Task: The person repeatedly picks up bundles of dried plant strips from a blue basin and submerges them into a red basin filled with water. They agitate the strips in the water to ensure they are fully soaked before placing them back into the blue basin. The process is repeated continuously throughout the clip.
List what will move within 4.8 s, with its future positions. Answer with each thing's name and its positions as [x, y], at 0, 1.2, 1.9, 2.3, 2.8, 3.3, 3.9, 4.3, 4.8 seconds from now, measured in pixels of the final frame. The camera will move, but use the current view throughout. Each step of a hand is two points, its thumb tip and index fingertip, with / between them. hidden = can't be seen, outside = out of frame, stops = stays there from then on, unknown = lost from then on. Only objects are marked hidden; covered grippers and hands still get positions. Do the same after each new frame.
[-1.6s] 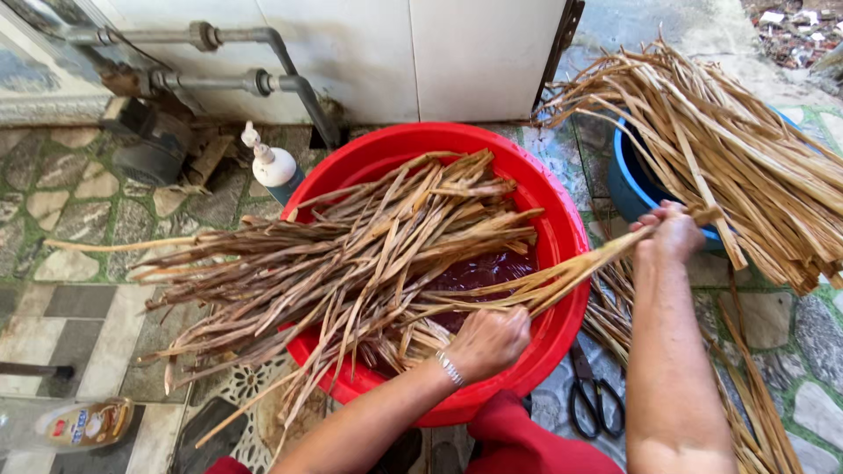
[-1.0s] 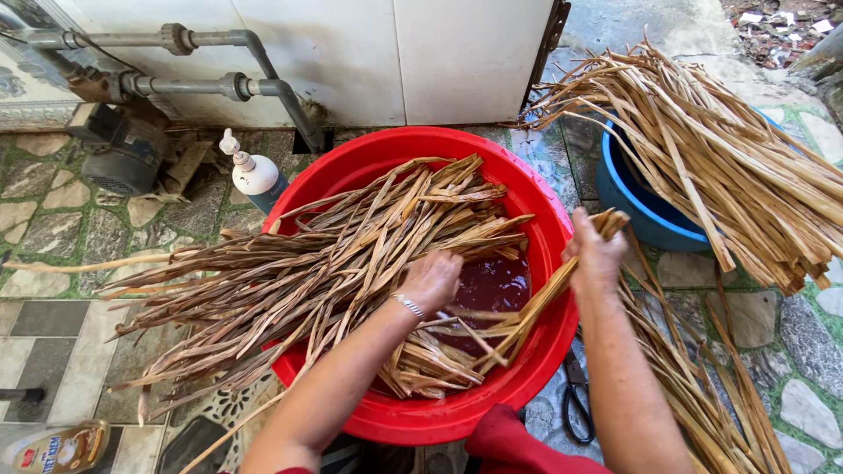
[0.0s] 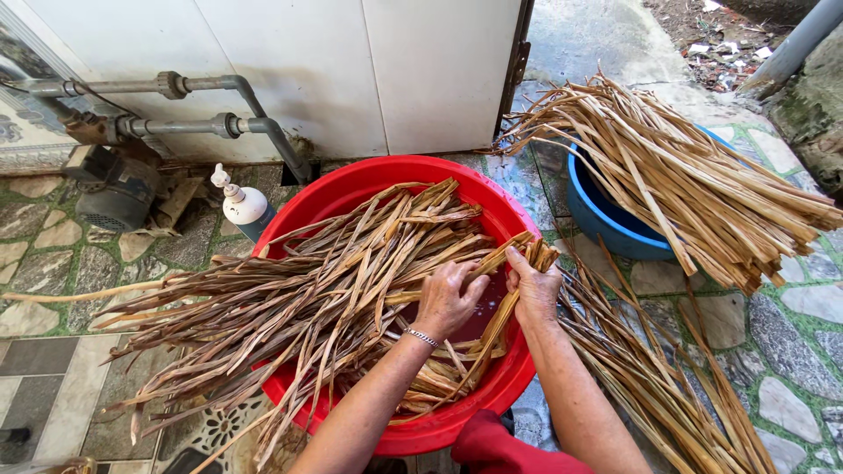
bundle of wet tan plant strips: [502, 313] [503, 318] [547, 284] [545, 291] [530, 305] [505, 314] [525, 275] [526, 273] [537, 270]
left hand: [481, 277]/[474, 265] [495, 270]/[492, 270] [471, 351]/[464, 357] [436, 294]/[437, 303] [525, 247]/[519, 241] [504, 248]/[507, 243] [511, 291]/[506, 299] [493, 317]/[485, 322] [457, 349]/[449, 363]
right hand: [510, 249]/[521, 249] [508, 244]/[504, 245] [636, 219]/[633, 224] [609, 220]/[604, 237] [562, 230]/[560, 241] [510, 235]/[502, 235] [564, 209]/[562, 212] [596, 193]/[588, 197] [634, 190]/[633, 188]

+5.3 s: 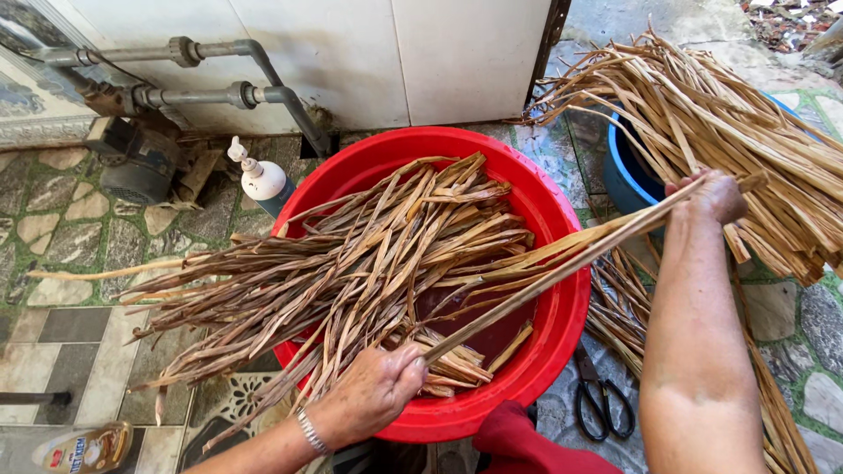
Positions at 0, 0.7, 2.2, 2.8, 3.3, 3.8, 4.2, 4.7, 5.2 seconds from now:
bundle of wet tan plant strips: [573, 253] [531, 241] [487, 310] [486, 318] [619, 298] outside [716, 400] [697, 404] [697, 404]
left hand: [424, 367]/[417, 373] [448, 307]/[455, 297] [419, 307]/[418, 296] [420, 308]/[421, 307] [391, 296]/[391, 296] [443, 302]/[448, 298] [434, 318]/[435, 311] [430, 334]/[435, 321] [429, 392]/[435, 357]
right hand: [706, 176]/[708, 174] [532, 176]/[553, 168] [485, 283]/[472, 267] [468, 274]/[466, 269] unknown

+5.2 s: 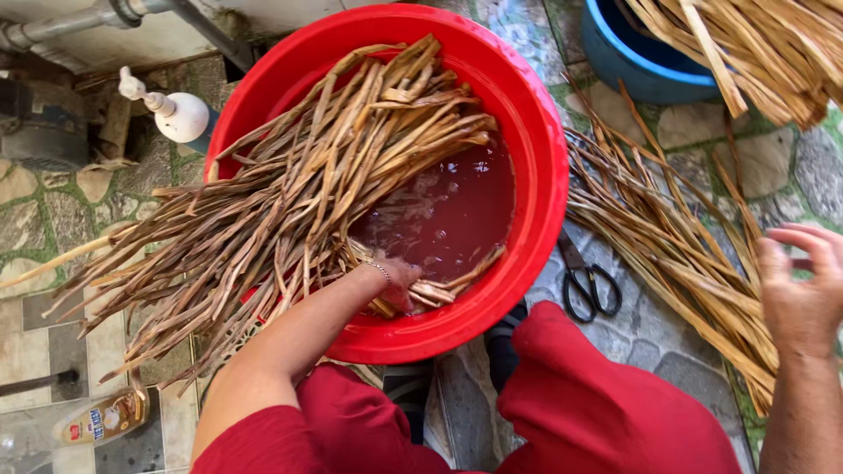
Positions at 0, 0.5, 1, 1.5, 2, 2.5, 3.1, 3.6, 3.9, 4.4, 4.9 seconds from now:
small bundle of wet tan plant strips: hidden hidden [401, 245] [413, 227] [457, 164] [461, 176] [487, 208] [465, 228] [467, 193] [465, 192] [444, 224]
left hand: [415, 317]/[418, 280] [427, 201]/[411, 185] [406, 190]/[392, 161] [385, 224]/[375, 198] [451, 183]/[450, 191] [423, 213]/[421, 222] [437, 222]/[428, 202] [423, 224]/[420, 229] [464, 138]/[471, 131] [465, 133]/[483, 152] [476, 135]/[482, 150]
right hand: [747, 240]/[758, 237] [501, 218]/[500, 209] [414, 256]/[432, 238] [457, 217]/[469, 218] [488, 144]/[484, 136] [535, 111]/[517, 111] [472, 163]/[478, 158] [457, 170]/[467, 178] [470, 100]/[467, 99] [488, 87]/[467, 85] [475, 106]/[450, 117]

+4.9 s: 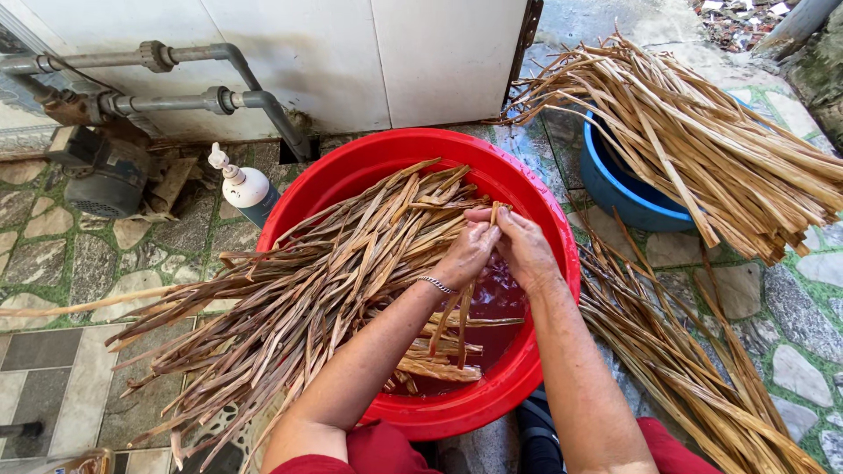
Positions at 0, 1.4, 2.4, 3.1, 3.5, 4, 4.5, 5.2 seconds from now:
small bundle of wet tan plant strips: [466, 300] [522, 279] [502, 338] [488, 300] [514, 274] [524, 285] [525, 299] [496, 338]
left hand: [499, 231]/[502, 243] [441, 325]/[434, 333] [468, 267]/[469, 274] [488, 277]/[484, 288] [485, 298]/[485, 300] [456, 338]/[447, 345] [407, 328]/[403, 338] [465, 281]/[459, 277]
right hand: [502, 209]/[480, 215] [640, 194]/[637, 198] [494, 256]/[496, 259] [533, 223]/[524, 223] [587, 197]/[584, 197] [654, 201]/[650, 199] [577, 186]/[570, 200] [472, 260]/[478, 258]

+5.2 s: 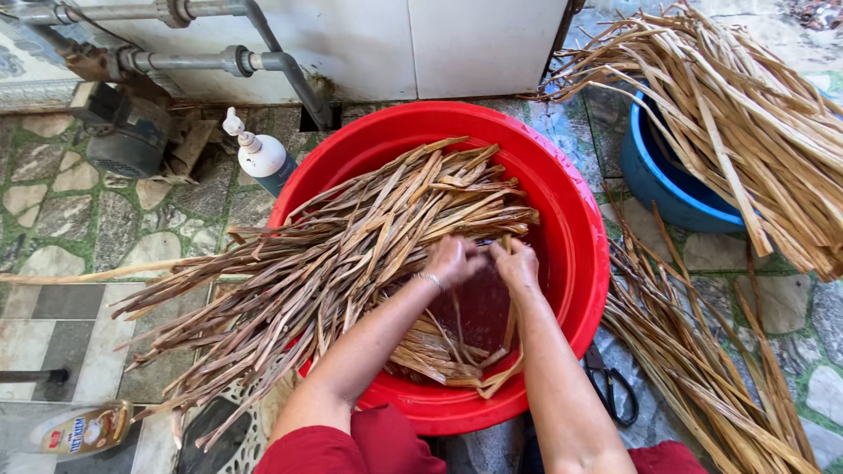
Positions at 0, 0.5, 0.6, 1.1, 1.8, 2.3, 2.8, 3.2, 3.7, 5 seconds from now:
small bundle of wet tan plant strips: [508, 329] [514, 321] [515, 321] [516, 313] [509, 289] [553, 240] [612, 216] [619, 266] [638, 246] [577, 266]
left hand: [480, 268]/[475, 262] [501, 228]/[490, 230] [488, 263]/[478, 268] [497, 259]/[487, 259] [528, 222]/[521, 247] [513, 244]/[514, 252] [547, 216]/[550, 214] [637, 210]/[638, 228] [636, 257]/[631, 271] [422, 320]/[410, 321]
right hand: [491, 245]/[497, 243] [509, 231]/[512, 232] [523, 228]/[529, 231] [527, 227]/[521, 230] [542, 190]/[537, 191] [621, 160]/[603, 166] [692, 118]/[668, 124] [674, 159]/[650, 168] [674, 191]/[661, 194] [725, 181]/[711, 189]

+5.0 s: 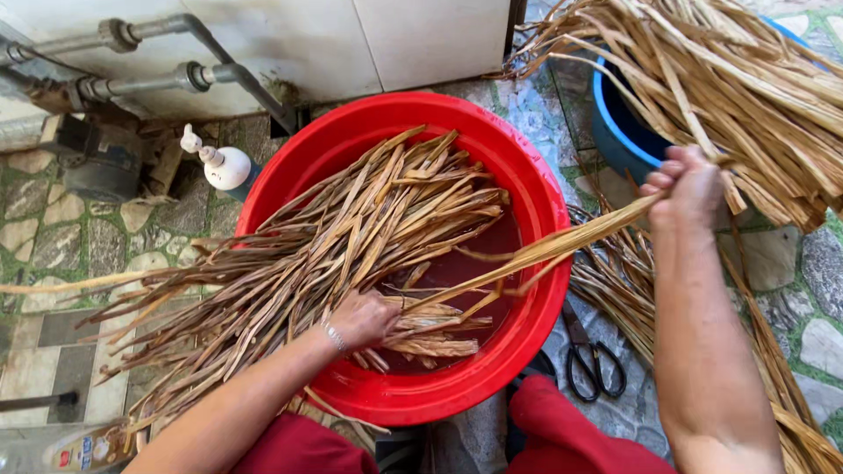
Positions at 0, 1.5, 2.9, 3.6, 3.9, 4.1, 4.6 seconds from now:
small bundle of wet tan plant strips: [547, 250] [561, 235] [541, 285] [518, 282] [535, 248] [539, 244] [546, 234]
left hand: [398, 318]/[388, 320] [525, 260]/[521, 254] [467, 284]/[468, 270] [509, 222]/[509, 231] [505, 252]/[498, 266] [486, 268]/[480, 277] [395, 302]/[386, 306]
right hand: [689, 150]/[676, 160] [631, 164]/[624, 170] [556, 206]/[558, 204] [519, 196]/[516, 196] [581, 168]/[579, 172] [602, 160]/[601, 166] [720, 160]/[696, 165]

